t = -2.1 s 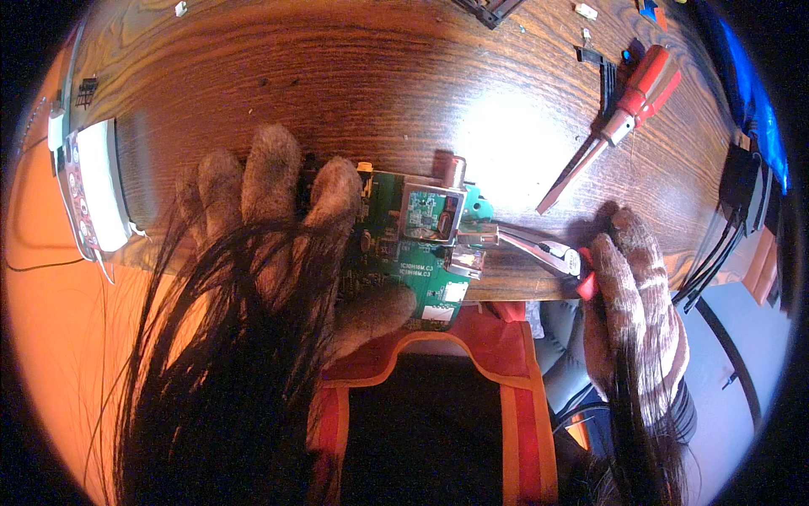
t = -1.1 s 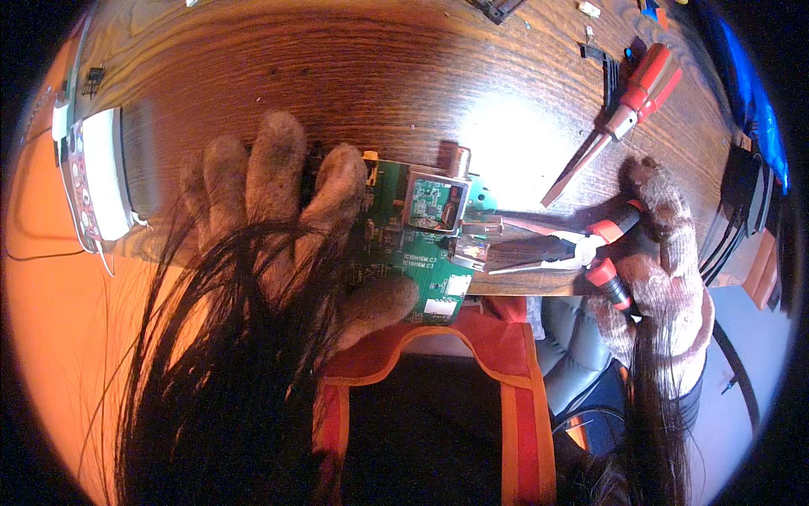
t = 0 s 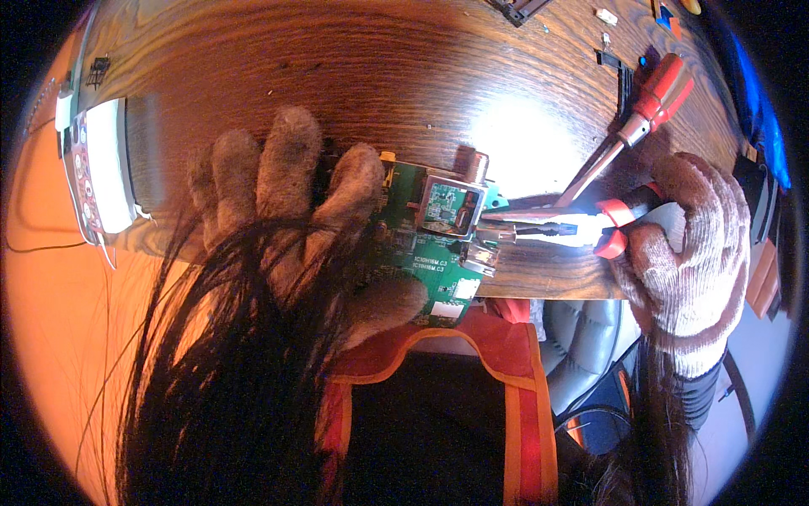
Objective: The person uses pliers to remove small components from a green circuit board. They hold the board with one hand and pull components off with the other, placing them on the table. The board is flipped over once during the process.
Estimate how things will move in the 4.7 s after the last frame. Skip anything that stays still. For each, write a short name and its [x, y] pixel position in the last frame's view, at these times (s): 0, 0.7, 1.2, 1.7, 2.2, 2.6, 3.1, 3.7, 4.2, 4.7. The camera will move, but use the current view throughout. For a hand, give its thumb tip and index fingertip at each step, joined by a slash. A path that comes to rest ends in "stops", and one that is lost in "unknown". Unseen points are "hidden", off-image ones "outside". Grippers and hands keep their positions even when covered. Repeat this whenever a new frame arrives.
green circuit board: [394, 243] [394, 243] [399, 244] [409, 227] [407, 209] [401, 200] [394, 207] [402, 209] [418, 210] [430, 205]
red-handled needle-nose pliers: [588, 229] [579, 247] [565, 283] [541, 281] [603, 267] [621, 226] [684, 305] [591, 236] [582, 248] [598, 245]
small metal port connector: [497, 231] [493, 235] [494, 233] [515, 203] [614, 211] [657, 186] [668, 191] stops
left hand: [363, 276]/[351, 165] [364, 305]/[344, 159] [379, 296]/[377, 161] [387, 264]/[374, 146] [404, 238]/[373, 126] [393, 226]/[366, 113] [385, 225]/[348, 113] [414, 246]/[375, 122] [424, 252]/[380, 122] [438, 237]/[401, 116]
right hand: [628, 245]/[651, 224] [617, 262]/[624, 208] [574, 350]/[585, 267] [567, 376]/[504, 358] [646, 339]/[571, 331] [568, 318]/[547, 299] [639, 335]/[624, 272] [621, 263]/[644, 192] [620, 302]/[644, 216] [656, 336]/[677, 255]

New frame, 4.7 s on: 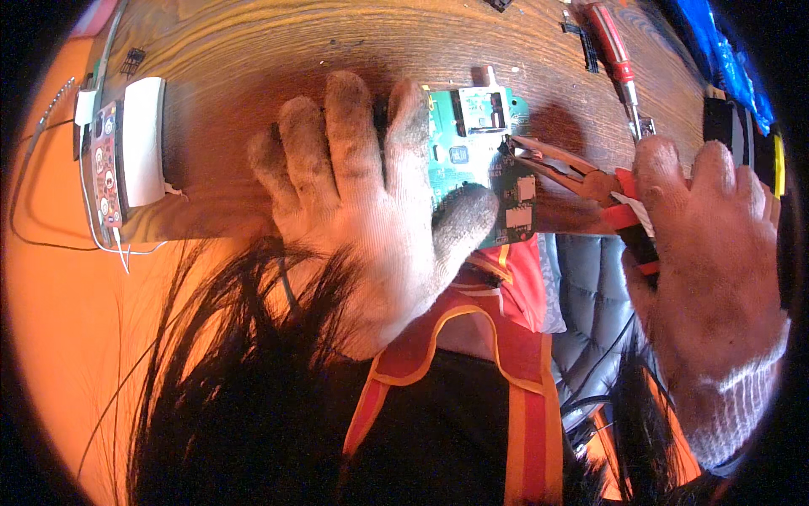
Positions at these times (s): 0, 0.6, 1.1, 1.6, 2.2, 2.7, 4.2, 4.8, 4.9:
green circuit board: [442, 164] [445, 150] [447, 148] [441, 150] [449, 143] [468, 111] [390, 155] stops
red-handled needle-nose pliers: [597, 185] [595, 162] [583, 188] [552, 203] [569, 211] [678, 82] [669, 82] [665, 90] [661, 83]
left hand: [452, 203]/[411, 84] [473, 170]/[407, 71] [467, 168]/[410, 73] [462, 171]/[394, 78] [467, 160]/[394, 67] [488, 114]/[410, 25] outside [449, 302]/[475, 265] [430, 226]/[445, 199]
right hand: [673, 262]/[667, 169] [642, 253]/[648, 156] [580, 291]/[606, 214] [574, 268]/[531, 272] [562, 323]/[546, 295] [660, 97]/[629, 65] [657, 84]/[618, 64] [645, 107]/[605, 83] [641, 105]/[603, 81]

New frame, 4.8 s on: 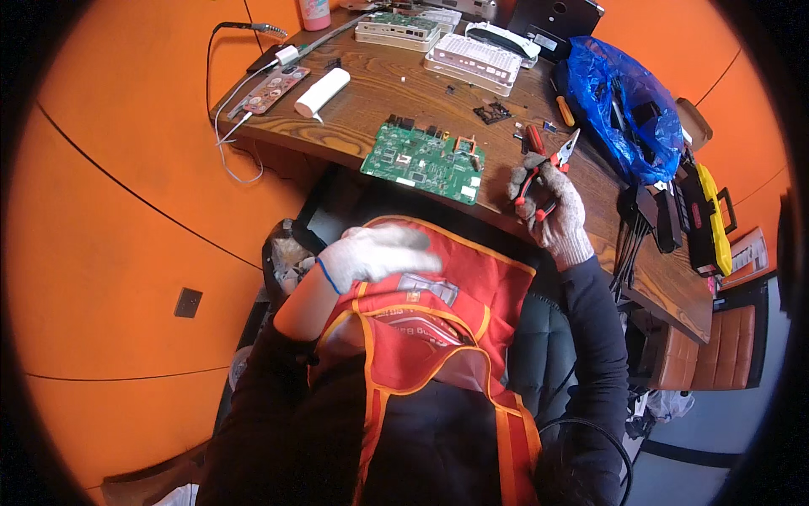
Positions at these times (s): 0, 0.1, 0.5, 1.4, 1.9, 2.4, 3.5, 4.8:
green circuit board: [423, 161] [423, 161] [421, 164] [421, 143] [430, 139] [429, 130] [459, 75] [476, 62]
red-handled needle-nose pliers: [561, 156] [560, 155] [559, 161] hidden hidden hidden [558, 122] [562, 125]
left hand: [416, 277]/[443, 253] [423, 221]/[434, 228] [412, 174]/[428, 184] [417, 202]/[429, 179] [427, 197]/[442, 182] [432, 195]/[448, 177] [467, 117]/[475, 98] [458, 84]/[475, 97]
right hand: [551, 166]/[531, 160] [550, 167]/[531, 160] [546, 177]/[533, 165] [515, 154]/[514, 150] [531, 160]/[530, 155] [577, 166]/[577, 161] [569, 122]/[577, 102] [575, 130]/[575, 106]

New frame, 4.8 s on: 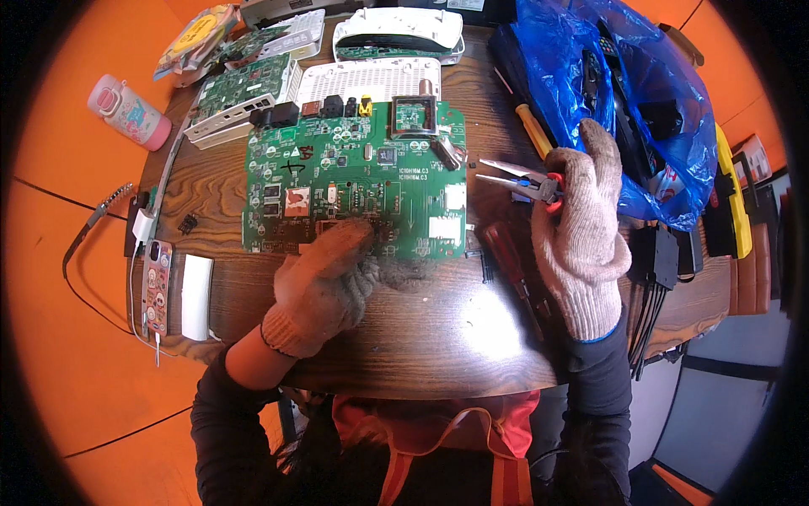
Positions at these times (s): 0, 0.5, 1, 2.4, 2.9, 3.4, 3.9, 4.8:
green circuit board: [354, 181] [338, 226] [357, 278] [340, 171] [330, 173] [358, 181] [348, 225] [294, 156]
red-handled needle-nose pliers: [541, 186] [521, 191] [488, 208] [599, 196] [527, 178] [464, 172] [460, 151] [501, 106]
left hand: [344, 227]/[387, 198] [399, 272]/[378, 217] [420, 289]/[395, 217] [359, 198]/[389, 169] [379, 214]/[381, 188] [387, 220]/[384, 179] [339, 226]/[356, 202] [334, 189]/[372, 162]
right hand: [563, 184]/[560, 149] [537, 194]/[547, 158] [498, 226]/[519, 186] [562, 229]/[563, 187] [547, 214]/[543, 149] [486, 201]/[484, 150] [477, 165]/[473, 139] [527, 138]/[500, 102]

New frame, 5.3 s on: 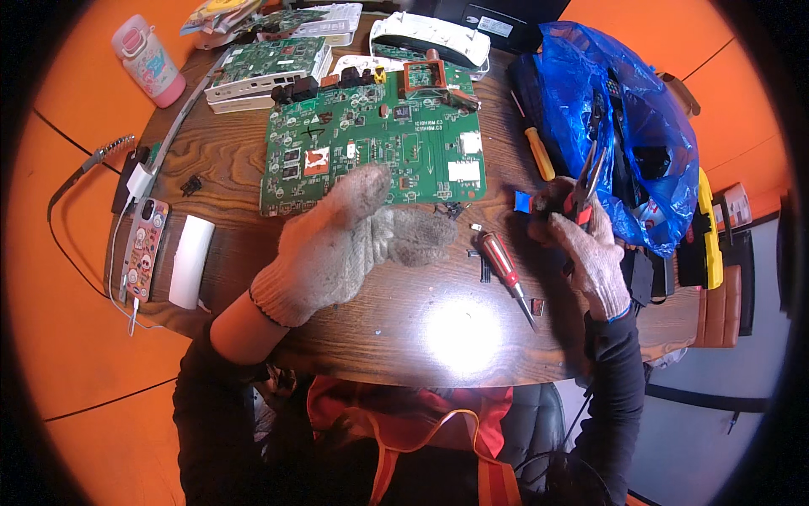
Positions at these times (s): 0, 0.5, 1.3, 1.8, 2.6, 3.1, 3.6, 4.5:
green circuit board: [373, 145] [355, 153] [390, 197] [376, 167] [350, 163] [378, 157] [374, 143] [375, 157]
red-handled needle-nose pliers: [582, 196] [561, 193] [494, 175] [490, 156] [476, 135] [503, 201] [509, 228] [489, 184]
left hand: [368, 167]/[429, 163] [396, 213]/[412, 184] [408, 253]/[408, 211] [413, 234]/[412, 203] [397, 203]/[398, 169] [410, 216]/[414, 180] [408, 208]/[408, 178] [408, 214]/[410, 170]
right hand: [556, 219]/[551, 187] [568, 212]/[576, 156] [525, 190]/[534, 163] [523, 174]/[526, 139] [492, 172]/[517, 136] [493, 258]/[508, 251] [488, 285]/[498, 274] [496, 224]/[522, 200]

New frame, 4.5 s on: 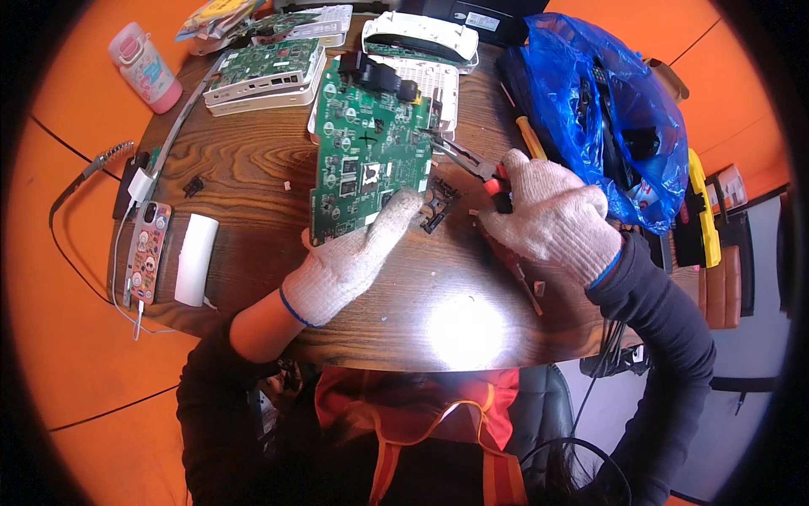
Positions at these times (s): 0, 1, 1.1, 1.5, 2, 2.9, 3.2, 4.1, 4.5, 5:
green circuit board: [373, 149] [338, 178] [339, 183] [352, 193] [395, 180] [360, 165] [350, 181] [383, 169] [370, 155] [365, 150]
red-handled needle-nose pliers: [484, 171] [496, 161] [492, 163] [499, 193] [507, 251] [492, 182] [498, 167] [530, 197] [526, 191] [542, 182]
left hand: [407, 203]/[407, 161] [405, 213]/[410, 168] [401, 218]/[409, 173] [402, 235]/[424, 200] [414, 244]/[431, 221] [406, 214]/[410, 201] [408, 220]/[410, 194] [395, 220]/[405, 234] [385, 200]/[409, 197] [370, 180]/[408, 180]
right hand: [492, 209]/[516, 185] [498, 195]/[524, 163] [496, 196]/[521, 164] [484, 244]/[501, 221] [486, 302]/[497, 292] [504, 214]/[522, 191] [520, 195]/[537, 169] [555, 198]/[552, 169] [530, 225]/[543, 183] [550, 209]/[563, 178]

